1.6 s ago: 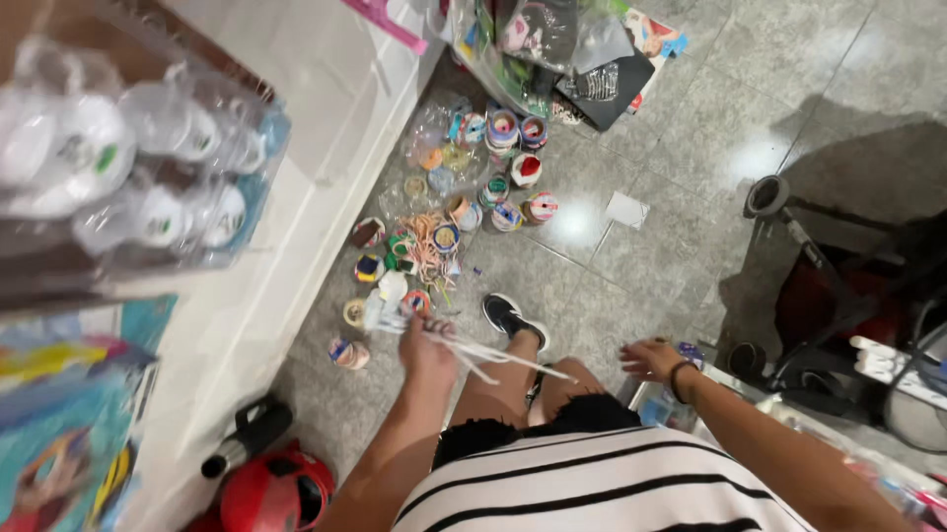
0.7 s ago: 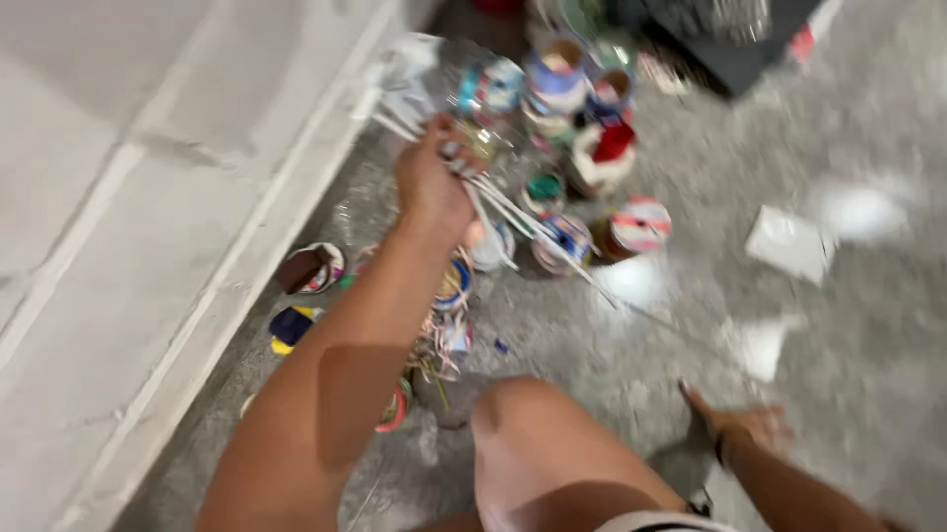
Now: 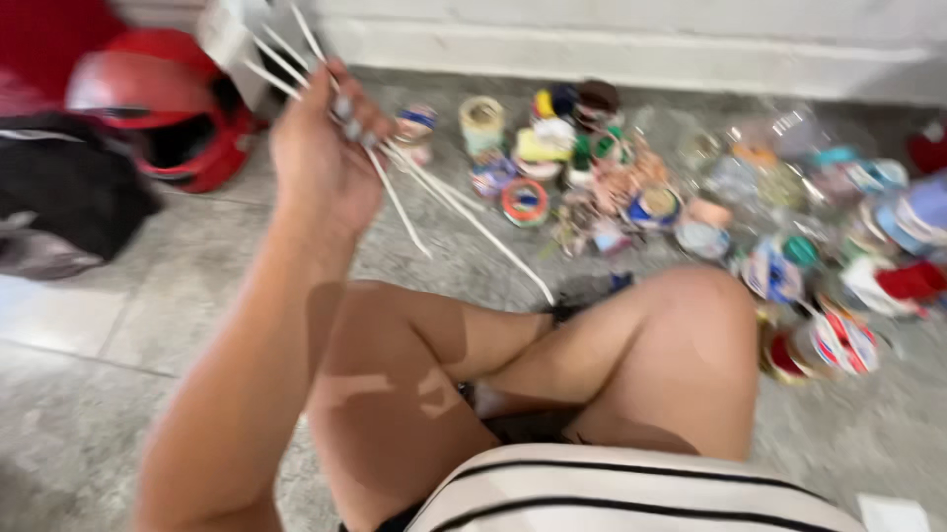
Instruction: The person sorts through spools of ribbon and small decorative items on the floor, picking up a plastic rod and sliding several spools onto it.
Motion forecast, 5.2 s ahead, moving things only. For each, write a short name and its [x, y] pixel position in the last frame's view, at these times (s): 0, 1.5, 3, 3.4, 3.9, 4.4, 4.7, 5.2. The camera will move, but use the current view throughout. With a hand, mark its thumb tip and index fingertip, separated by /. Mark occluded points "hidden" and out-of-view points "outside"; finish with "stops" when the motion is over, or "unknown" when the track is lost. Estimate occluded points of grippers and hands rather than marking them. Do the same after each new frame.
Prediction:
bunch of white display hooks: [382, 148] [504, 284] [498, 267] [500, 264] [505, 276] [514, 286] stops
single white hook rod: hidden hidden hidden hidden hidden [437, 255] [447, 252] [459, 248]
left hand: [327, 67]/[339, 69] [440, 213]/[445, 221] [474, 211]/[485, 221] [491, 207]/[498, 203] [482, 190]/[503, 207] [418, 183]/[413, 216] [428, 182]/[416, 214] [430, 178]/[420, 212]
right hand: [827, 452]/[841, 444] [522, 294]/[528, 290] [532, 259]/[524, 261] [548, 266]/[541, 273] [531, 278]/[521, 282] [554, 185]/[560, 158] [529, 191]/[535, 139] [504, 187]/[513, 140]

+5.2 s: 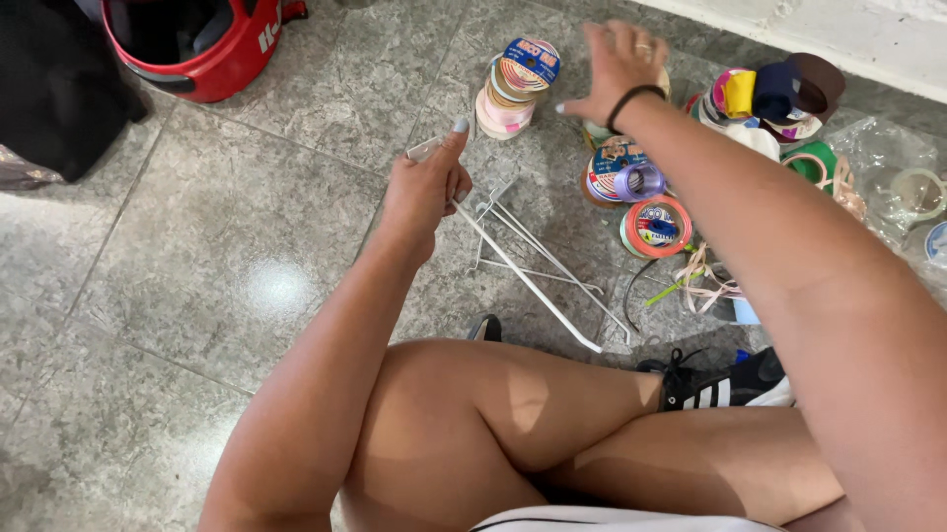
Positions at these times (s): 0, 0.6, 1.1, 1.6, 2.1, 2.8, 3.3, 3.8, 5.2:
single white hook rod: [506, 262] [539, 268] [533, 262] [595, 285] [650, 393] [619, 405] [636, 358] [718, 414] [698, 407]
blue Arco Iris ribbon spool: [528, 65] [528, 65] [513, 71] [569, 140] [724, 288] [721, 231] [715, 230] [696, 278] [670, 288]
left hand: [464, 123]/[442, 189] [495, 130]/[470, 195] [478, 123]/[459, 186] [575, 169]/[556, 144] [662, 310]/[685, 303] [594, 264]/[600, 258] [527, 229]/[563, 242] [689, 281]/[664, 272] [658, 285]/[637, 295]
right hand: [558, 111]/[586, 27] [503, 106]/[524, 23] [502, 110]/[514, 37] [531, 203]/[579, 78] [720, 301]/[771, 250] [747, 265]/[782, 228] [732, 255]/[774, 212] [672, 292]/[699, 283] [638, 335]/[672, 296]

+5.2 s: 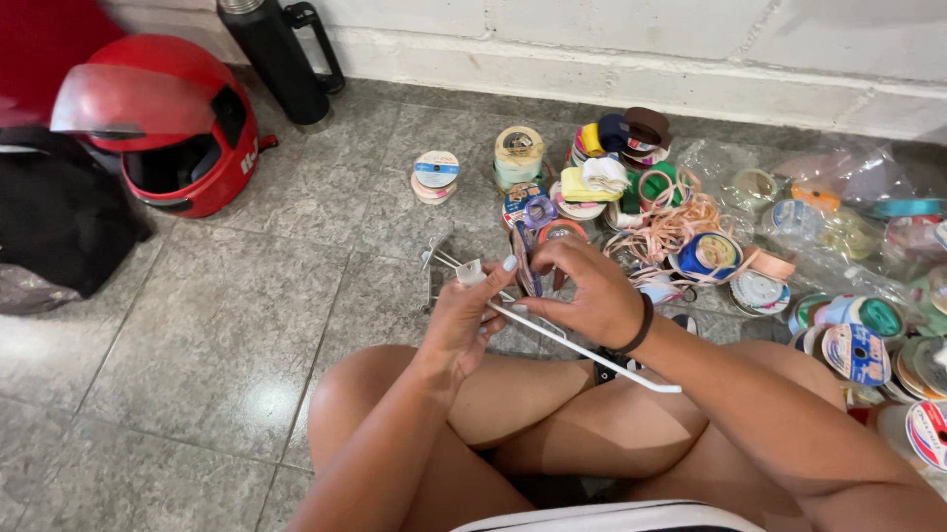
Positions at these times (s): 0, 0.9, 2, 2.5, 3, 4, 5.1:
single white hook rod: [570, 343] [561, 359] [578, 351] [578, 351] [581, 351] [528, 340] [411, 329]
blue Arco Iris ribbon spool: [527, 260] [534, 257] [539, 251] [540, 251] [542, 252] [496, 254] [374, 243]
cream spool of pale green ribbon: [518, 149] [518, 149] [518, 149] [518, 149] [518, 149] [518, 149] [525, 101]
left hand: [516, 258]/[511, 273] [517, 278]/[502, 279] [531, 277]/[521, 270] [534, 276]/[523, 267] [536, 275]/[526, 266] [485, 273]/[469, 275] [364, 259]/[342, 280]
right hand: [521, 303]/[534, 268] [552, 254]/[549, 224] [553, 243]/[552, 216] [552, 243]/[552, 215] [553, 245]/[553, 217] [587, 204]/[576, 189] [532, 133]/[526, 83]

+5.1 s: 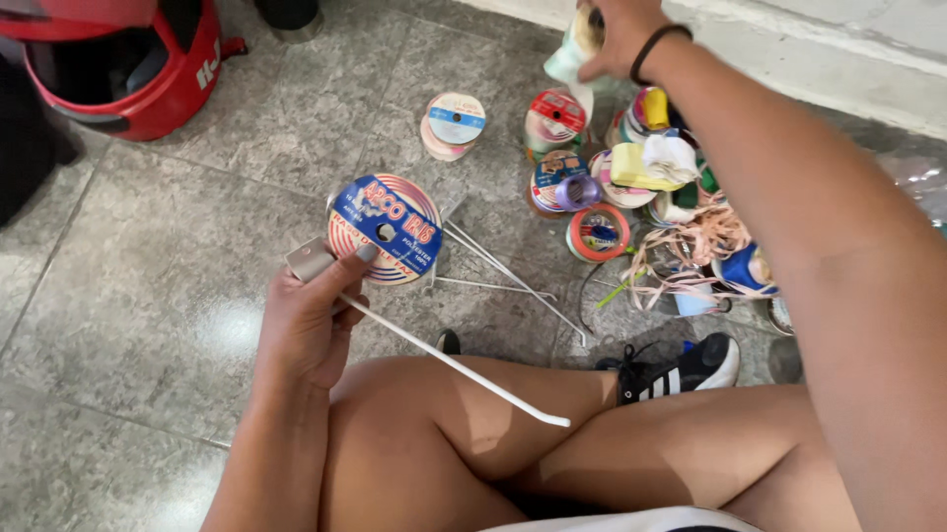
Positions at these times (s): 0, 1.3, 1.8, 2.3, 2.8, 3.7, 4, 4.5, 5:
single white hook rod: [429, 350] [438, 360] [442, 365] [447, 366] [485, 408] [490, 445] [482, 439] [501, 433] [498, 431]
blue Arco Iris ribbon spool: [385, 229] [387, 229] [387, 231] [391, 229] [420, 263] [434, 305] [428, 304] [443, 305] [465, 313]
cream spool of pale green ribbon: [580, 38] [547, 84] [546, 81] [540, 113] [558, 107] stops
left hand: [371, 250]/[340, 278] [374, 251]/[360, 260] [375, 252]/[362, 260] [378, 250]/[365, 253] [413, 284]/[387, 298] [420, 331]/[421, 313] [414, 329]/[414, 310] [430, 333]/[416, 312] [452, 335]/[432, 337]
right hand: [579, 82]/[583, 12] [543, 122]/[559, 59] [543, 115]/[557, 50] [539, 147]/[545, 82] [556, 213]/[553, 155] [572, 145]/[568, 151] [576, 137]/[573, 122] [801, 192]/[806, 178] [815, 192]/[825, 176]

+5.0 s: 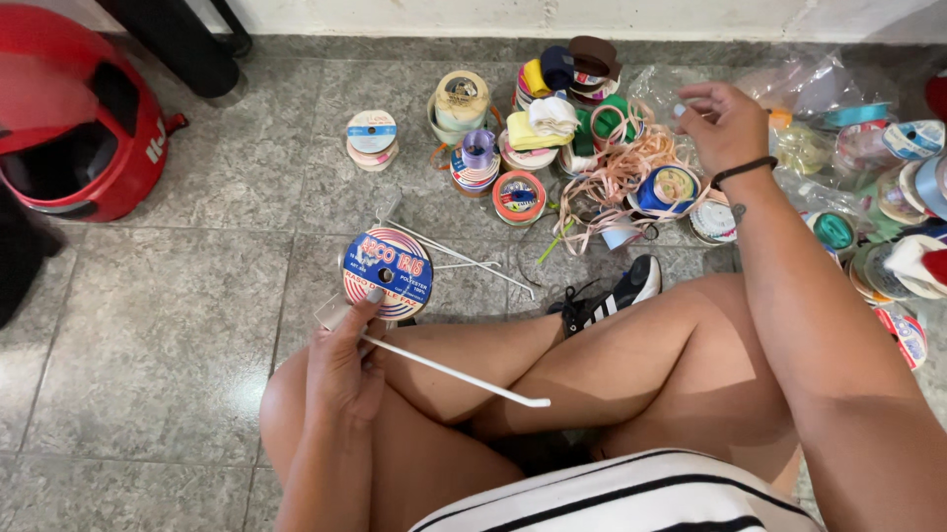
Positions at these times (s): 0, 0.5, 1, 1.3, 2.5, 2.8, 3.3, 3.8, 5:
single white hook rod: [436, 365] [443, 376] [441, 378] [444, 386] [448, 386] [445, 390] [446, 391] [445, 385] [405, 378]
left hand: [378, 293]/[364, 299] [381, 293]/[373, 294] [374, 296]/[364, 304] [381, 300]/[379, 291] [381, 300]/[378, 288] [382, 302]/[381, 289] [381, 303]/[379, 292] [384, 301]/[380, 303] [371, 302]/[361, 298]
right hand: [675, 112]/[679, 96] [663, 120]/[662, 107] [566, 138]/[575, 115] [553, 153]/[550, 134] [547, 145]/[549, 129] [545, 154]/[545, 136] [535, 125]/[526, 116] [646, 90]/[643, 68] [744, 198]/[736, 178]

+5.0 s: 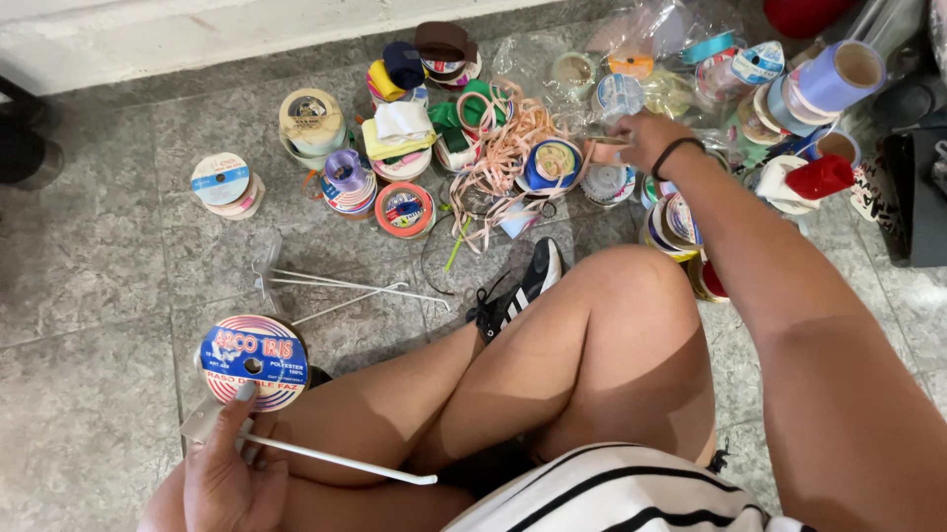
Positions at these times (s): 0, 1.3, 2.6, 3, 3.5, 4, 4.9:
single white hook rod: [314, 455] [302, 442] [341, 467] [346, 469] [346, 470] [351, 470] [362, 472]
blue Arco Iris ribbon spool: [253, 364] [241, 357] [240, 374] [236, 376] [237, 378] [246, 375] [259, 369]
left hand: [249, 388]/[238, 384] [245, 382]/[231, 415] [245, 395]/[223, 438] [243, 398]/[219, 436] [241, 398]/[219, 433] [238, 404]/[239, 388] [250, 397]/[249, 383]
right hand: [624, 156]/[614, 136] [752, 242]/[779, 193] [479, 249]/[467, 236] [450, 303]/[436, 294] [430, 241]/[411, 210] [410, 176]/[353, 97] [400, 163]/[374, 87]

